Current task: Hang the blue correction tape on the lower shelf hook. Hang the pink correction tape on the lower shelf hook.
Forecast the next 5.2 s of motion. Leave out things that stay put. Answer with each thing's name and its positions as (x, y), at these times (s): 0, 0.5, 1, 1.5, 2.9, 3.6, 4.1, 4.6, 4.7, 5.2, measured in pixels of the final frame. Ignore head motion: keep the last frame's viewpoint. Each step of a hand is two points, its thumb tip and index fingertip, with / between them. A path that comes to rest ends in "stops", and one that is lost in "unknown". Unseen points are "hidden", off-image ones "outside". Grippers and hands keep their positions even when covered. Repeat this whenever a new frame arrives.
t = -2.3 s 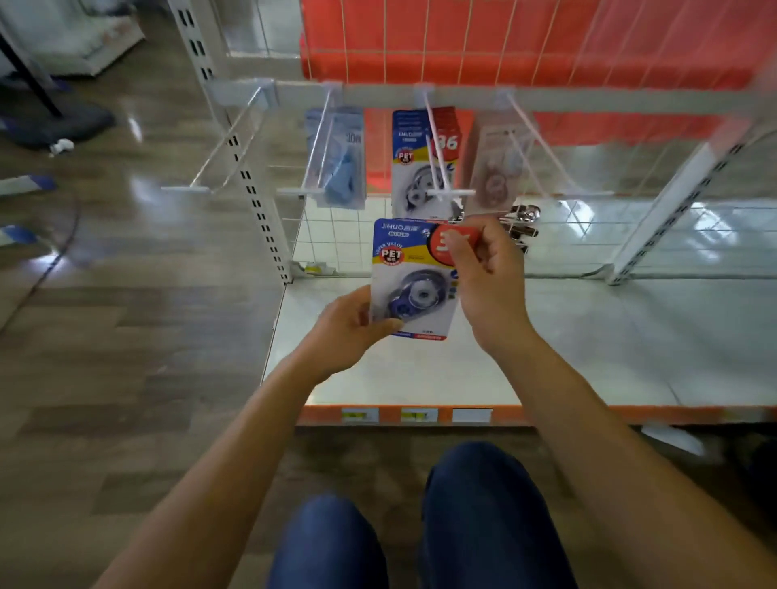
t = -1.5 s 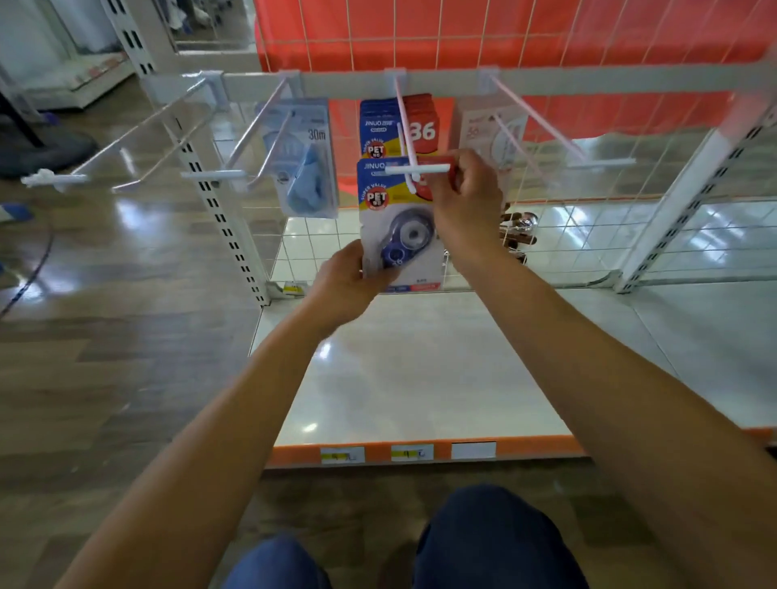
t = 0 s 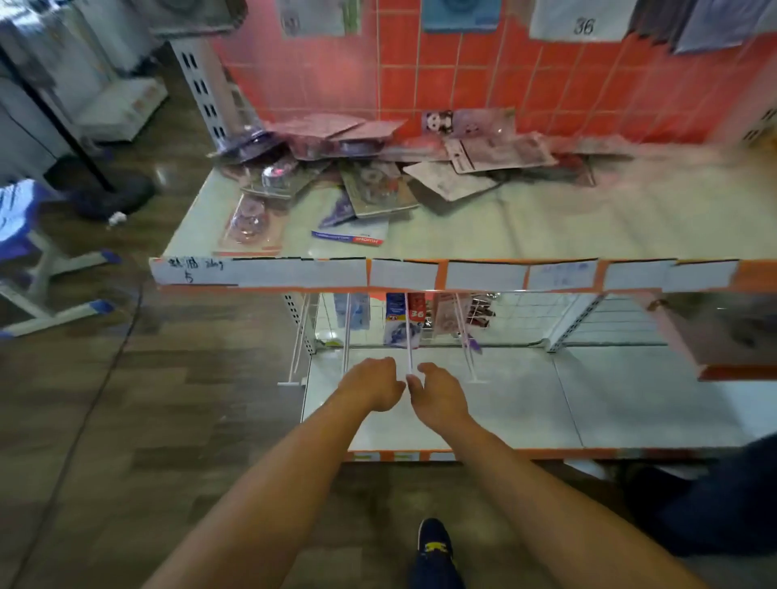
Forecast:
gray carded correction tape: (378, 188) (378, 188) (378, 188) (370, 189) (398, 327) (325, 263) (105, 65) outside outside outside
left hand: (404, 377)/(391, 365) (389, 240)/(386, 247) (361, 191)/(343, 189) (356, 190)/(349, 197) (382, 356)/(383, 349) (306, 301)/(314, 278) (97, 100)/(96, 77) outside outside outside
right hand: (409, 371)/(419, 361) (415, 242)/(400, 244) (394, 222)/(399, 175) (391, 213)/(386, 180) (416, 283)/(407, 276) (344, 210)/(333, 208) outside outside outside outside

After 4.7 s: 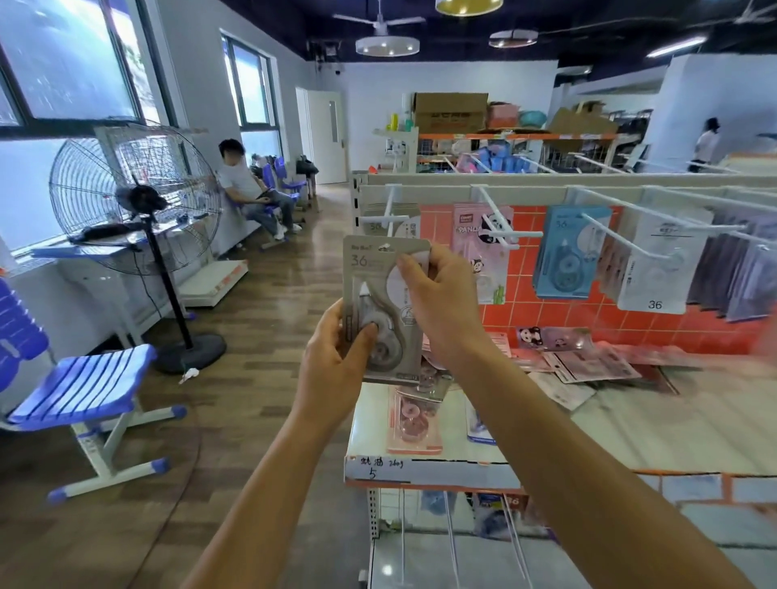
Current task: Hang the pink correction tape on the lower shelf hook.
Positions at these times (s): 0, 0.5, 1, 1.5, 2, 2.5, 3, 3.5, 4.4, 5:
gray carded correction tape: (385, 308) (388, 295) (393, 257) stops
pink carded correction tape: (414, 421) (414, 421) (414, 421) (414, 421) (414, 421) (414, 421) (418, 433) (450, 433) (697, 407) (682, 458)
left hand: (374, 320)/(369, 295) (377, 309)/(374, 284) (378, 276)/(382, 272) (382, 271)/(377, 261) (389, 308)/(364, 306) (401, 393)/(393, 387) (397, 401)/(390, 411) (427, 416)/(429, 421) (667, 460)/(692, 453) (659, 507)/(668, 501)
right hand: (399, 252)/(401, 280) (402, 250)/(397, 264) (403, 227)/(402, 234) (404, 229)/(406, 245) (414, 300)/(419, 298) (425, 397)/(434, 394) (424, 403)/(451, 399) (468, 427)/(461, 426) (717, 370)/(716, 399) (699, 426)/(697, 435)

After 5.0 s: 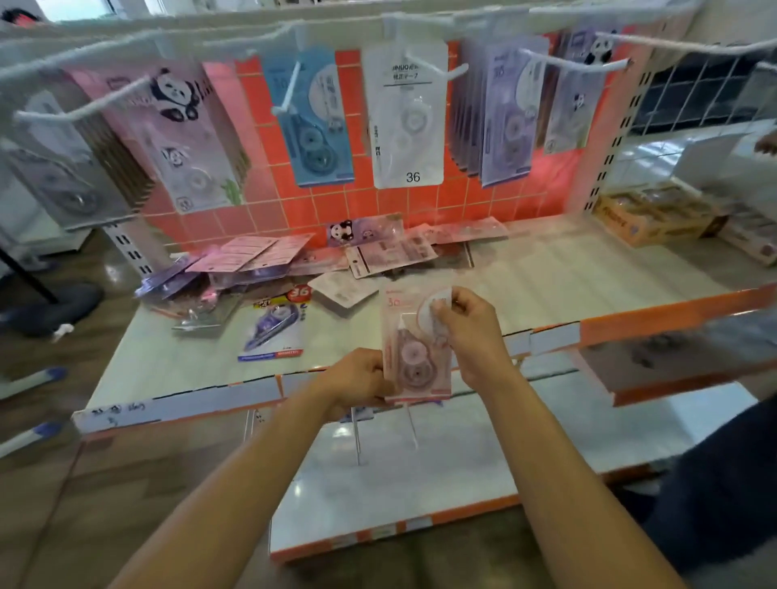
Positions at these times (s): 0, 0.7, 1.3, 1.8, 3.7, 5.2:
pink carded correction tape: (418, 342) (346, 496) (393, 494) (415, 479) (397, 388) (397, 388)
left hand: (397, 392)/(408, 384) (349, 528)/(347, 515) (391, 515)/(390, 501) (415, 499)/(414, 487) (408, 437)/(393, 422) (265, 352)/(246, 336)
right hand: (435, 307)/(434, 317) (358, 469)/(349, 458) (396, 470)/(394, 470) (417, 457)/(414, 460) (409, 427)/(417, 419) (287, 343)/(295, 328)

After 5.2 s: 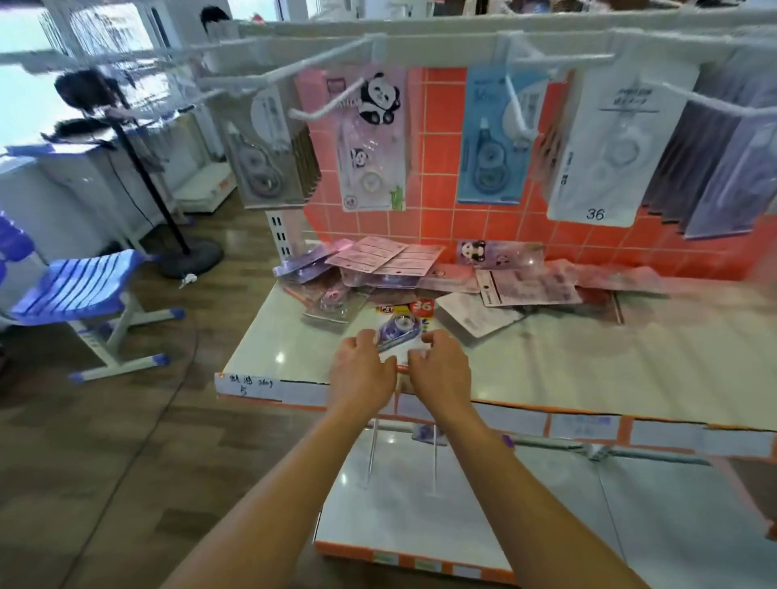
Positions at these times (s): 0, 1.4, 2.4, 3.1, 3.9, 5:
blue carded correction tape: (399, 333) (393, 408) (431, 550) (436, 517) (431, 498) (434, 431)
left hand: (391, 355)/(373, 333) (387, 432)/(393, 415) (424, 575)/(414, 557) (426, 540)/(418, 527) (424, 517)/(419, 501) (431, 418)/(424, 427)
right hand: (415, 352)/(421, 338) (434, 387)/(433, 377) (456, 505)/(462, 508) (448, 494)/(453, 496) (445, 475)/(449, 472) (443, 412)/(460, 412)

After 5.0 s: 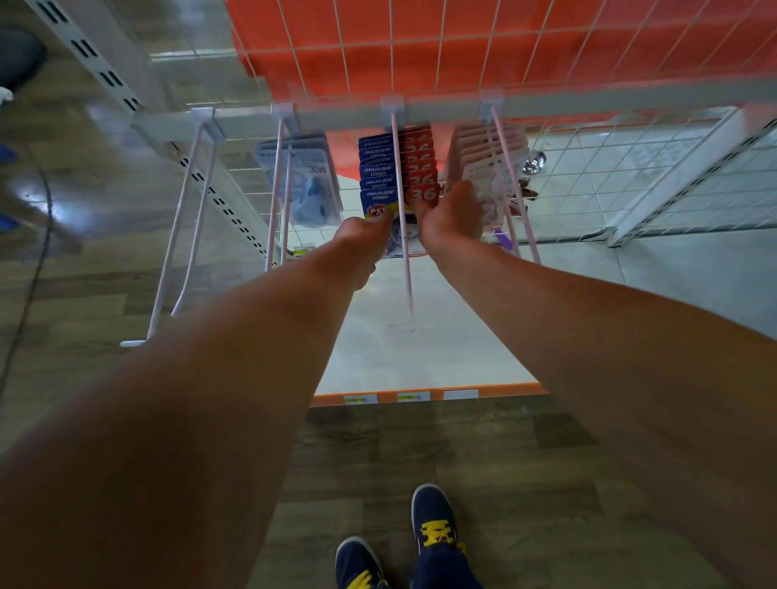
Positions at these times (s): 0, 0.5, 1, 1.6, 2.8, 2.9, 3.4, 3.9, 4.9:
left hand: (394, 204)/(384, 228) (384, 244)/(365, 220) unknown
right hand: (415, 190)/(449, 188) (418, 261)/(431, 230) unknown

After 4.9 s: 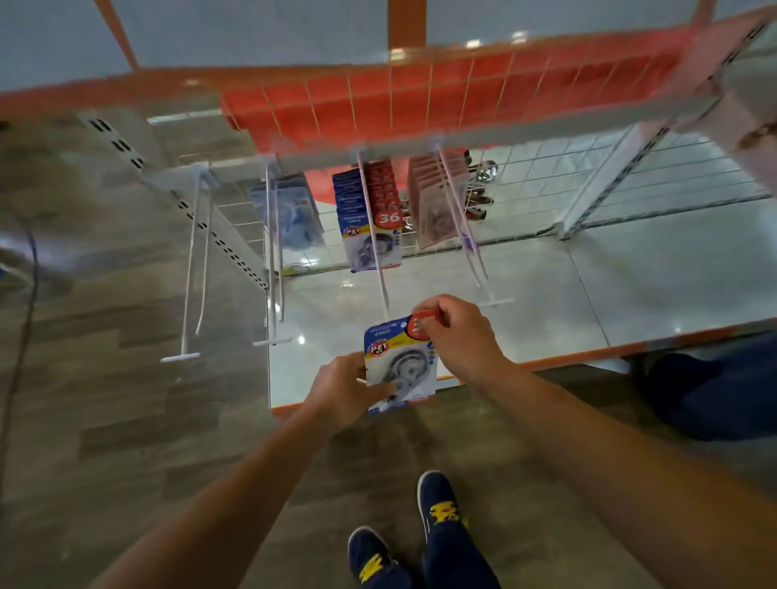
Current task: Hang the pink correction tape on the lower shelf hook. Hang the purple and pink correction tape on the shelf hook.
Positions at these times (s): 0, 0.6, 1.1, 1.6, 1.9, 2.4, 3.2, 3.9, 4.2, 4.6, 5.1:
blue carded correction tape with gray dispenser: (401, 362) (392, 342) (387, 328) (374, 249) (375, 248) (370, 241) hidden hidden hidden hidden hidden
left hand: (398, 383)/(384, 361) (394, 362)/(377, 330) (387, 338)/(369, 314) (361, 236)/(356, 252) (357, 230)/(348, 249) (358, 260)/(344, 254) outside outside outside unknown
right hand: (422, 310)/(414, 308) (406, 297)/(400, 297) (404, 288)/(400, 287) (388, 221)/(388, 223) (393, 217)/(411, 211) (388, 263)/(389, 254) outside outside outside outside unknown

